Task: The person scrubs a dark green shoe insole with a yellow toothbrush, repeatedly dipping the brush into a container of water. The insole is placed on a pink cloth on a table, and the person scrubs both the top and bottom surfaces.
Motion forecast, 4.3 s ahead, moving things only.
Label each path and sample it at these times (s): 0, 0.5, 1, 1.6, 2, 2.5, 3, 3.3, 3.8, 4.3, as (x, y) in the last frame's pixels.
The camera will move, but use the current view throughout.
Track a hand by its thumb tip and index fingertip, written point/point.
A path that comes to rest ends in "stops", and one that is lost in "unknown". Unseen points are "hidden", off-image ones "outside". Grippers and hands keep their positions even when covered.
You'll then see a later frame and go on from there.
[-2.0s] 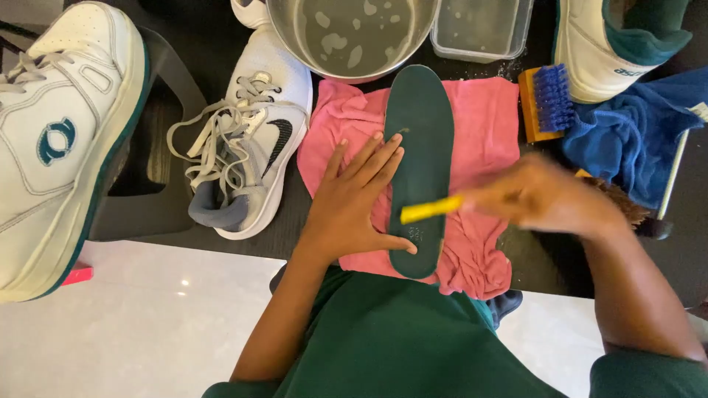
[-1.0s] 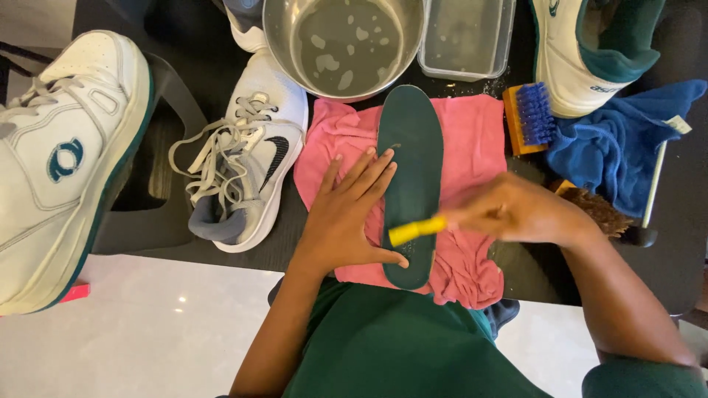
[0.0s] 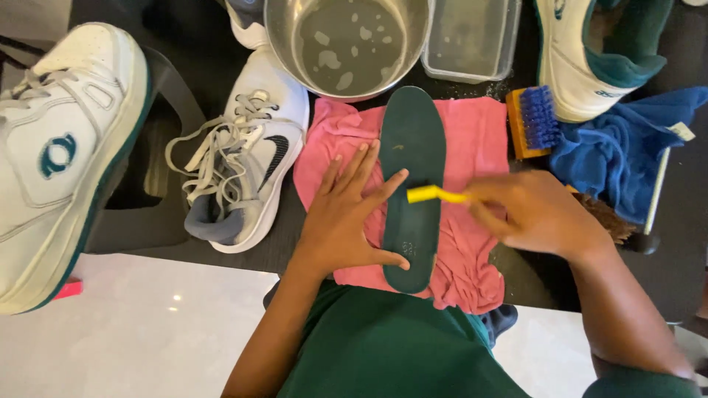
yellow toothbrush: (460, 198) (462, 228) (464, 191) (457, 195) (460, 192) (437, 226) (455, 208) (461, 237) (463, 206) (452, 243)
left hand: (407, 270)/(408, 172) (406, 270)/(402, 168) (407, 271)/(403, 171) (406, 274)/(403, 171) (406, 272)/(400, 168) (408, 274)/(398, 167) (407, 272)/(390, 163) stops
right hand: (474, 205)/(463, 208) (469, 232)/(458, 236) (469, 198)/(466, 195) (460, 204)/(448, 196) (460, 199)/(452, 197) (446, 236)/(434, 230) (461, 222)/(445, 211) (471, 247)/(458, 245) (470, 214)/(459, 208) (461, 253)/(454, 260)

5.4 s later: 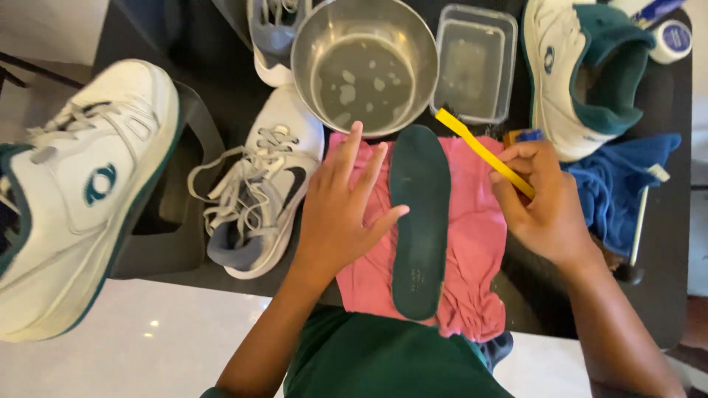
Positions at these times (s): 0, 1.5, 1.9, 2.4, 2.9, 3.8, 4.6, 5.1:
yellow toothbrush: (485, 154) (528, 88) (514, 103) (508, 105) (511, 106) (513, 107) (525, 100) (540, 108)
dark green insole: (420, 223) (420, 223) (420, 223) (420, 223) (420, 223) (430, 231) (431, 220) (419, 239)
left hand: (406, 207)/(384, 144) (455, 200)/(467, 155) (476, 180)/(477, 119) (471, 180)/(475, 122) (468, 175)/(472, 122) (449, 157)/(489, 150) (412, 120)/(428, 122) (363, 250)/(335, 201)
right hand: (493, 176)/(506, 160) (542, 112)/(545, 109) (517, 128)/(516, 118) (514, 129)/(512, 125) (518, 130)/(516, 126) (522, 126)/(518, 122) (533, 124)/(529, 127) (553, 126)/(547, 113)

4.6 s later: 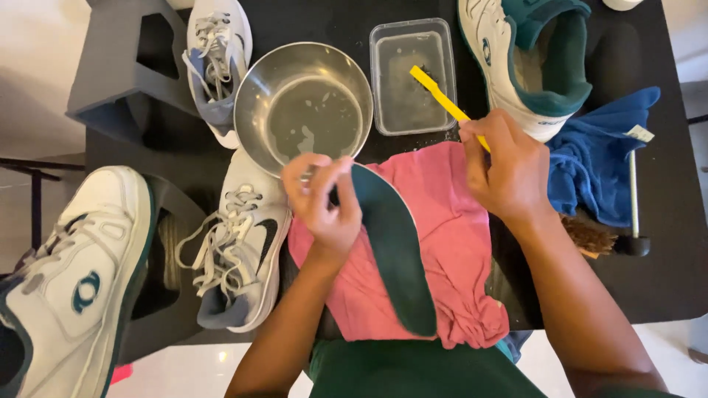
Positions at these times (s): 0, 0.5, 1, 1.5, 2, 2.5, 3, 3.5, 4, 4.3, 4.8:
yellow toothbrush: (451, 108) (465, 114) (466, 127) (460, 166) (451, 218) (422, 214) (429, 179) (406, 209) (414, 219) (421, 216) (412, 204)
dark green insole: (393, 243) (399, 257) (404, 250) (394, 243) stops
left hand: (338, 161)/(349, 162) (325, 291)/(293, 249) (394, 253)/(381, 229) (387, 254)/(370, 222) (410, 285)/(371, 218) stops
right hand: (466, 129)/(463, 133) (483, 128)/(474, 117) (470, 133)/(459, 115) (475, 174)/(484, 171) (469, 221)/(465, 215) (420, 217)/(438, 212) (427, 174)/(442, 161) (401, 206)/(420, 198) (410, 221)/(427, 211) (413, 219)/(427, 209) (406, 201)/(426, 193)

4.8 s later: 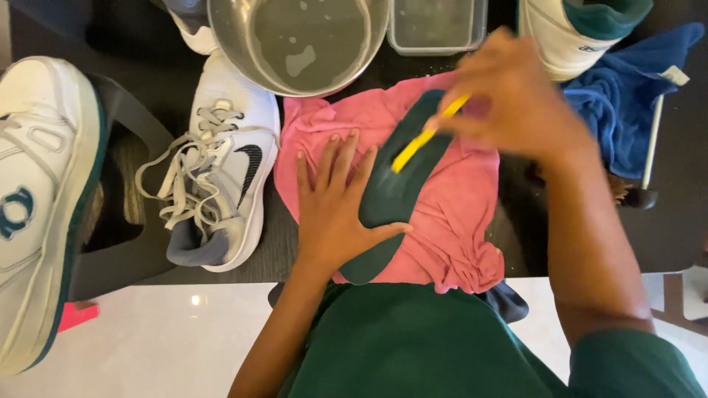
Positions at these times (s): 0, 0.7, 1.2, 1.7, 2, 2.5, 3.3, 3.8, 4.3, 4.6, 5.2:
yellow toothbrush: (429, 133) (413, 140) (443, 135) (402, 178) (424, 142) (390, 197) (416, 195) (445, 148) (407, 195) (428, 163) (430, 160)
left hand: (411, 228)/(374, 147) (411, 227)/(375, 147) (411, 229)/(375, 150) (413, 236)/(374, 148) (409, 240)/(373, 147) (407, 240)/(374, 150) (408, 244)/(377, 154) (404, 254)/(372, 150) stops
right hand: (423, 128)/(447, 120) (405, 135)/(432, 131) (443, 130)/(462, 126) (395, 176)/(416, 164) (421, 138)/(439, 130) (387, 205)/(403, 186) (415, 194)/(430, 190) (445, 146)/(456, 140) (406, 200)/(423, 183) (425, 162)/(449, 154) (430, 160)/(443, 159)

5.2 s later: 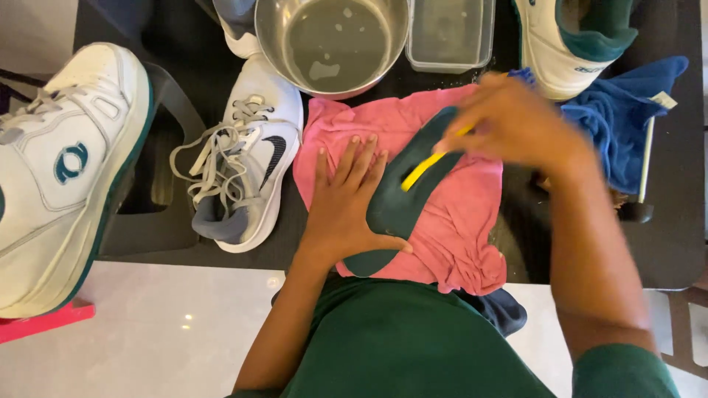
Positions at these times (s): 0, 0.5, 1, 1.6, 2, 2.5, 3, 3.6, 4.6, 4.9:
yellow toothbrush: (438, 155) (432, 180) (407, 209) (433, 152) (421, 166) (415, 166) (494, 88) (511, 82) (420, 192) (411, 199)
dark green insole: (403, 191) (404, 191) (396, 193) (403, 191) (403, 194) (404, 196) (428, 191) (418, 206) (402, 200) (400, 198)
left hand: (411, 251)/(384, 148) (410, 262)/(384, 149) (404, 264)/(383, 150) (407, 265)/(383, 151) (404, 263)/(382, 154) (406, 267)/(381, 153) (417, 184)/(408, 171) (361, 249)/(349, 257) (400, 233)/(389, 168) (395, 236)/(387, 169)
right hand: (438, 154)/(450, 154) (430, 177)/(439, 172) (403, 210)/(418, 202) (434, 151)/(451, 147) (421, 167)/(435, 157) (414, 165)/(431, 153) (498, 78)/(536, 81) (526, 65)/(544, 74) (417, 192)/(428, 180) (408, 200)/(417, 188)

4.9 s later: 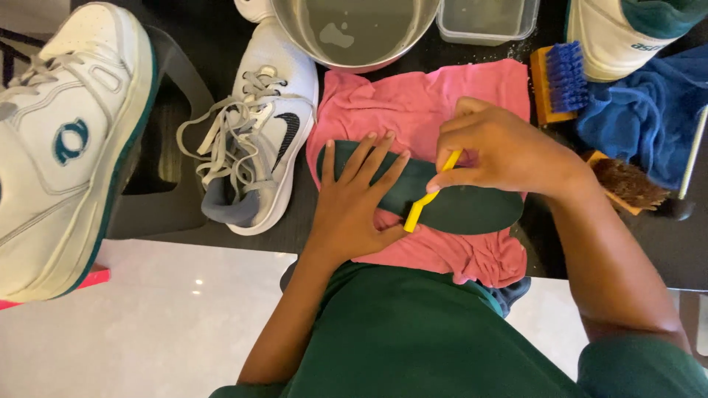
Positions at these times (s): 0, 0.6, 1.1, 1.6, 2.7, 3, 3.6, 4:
yellow toothbrush: (434, 190) (468, 148) (459, 155) (483, 30) outside (550, 5) stops
left hand: (412, 226)/(408, 155) (418, 227)/(409, 154) (419, 226)/(408, 155) (410, 145)/(388, 80) (457, 152)/(458, 104) (489, 124)/(497, 42) (479, 114)/(489, 45) (478, 109)/(486, 50)
right hand: (430, 191)/(440, 177) (469, 146)/(486, 137) (460, 158)/(471, 145) (511, 65)/(522, 35) (591, 26)/(596, 9) (570, 36)/(574, 20) (558, 39)/(563, 29) (567, 35)/(572, 27)

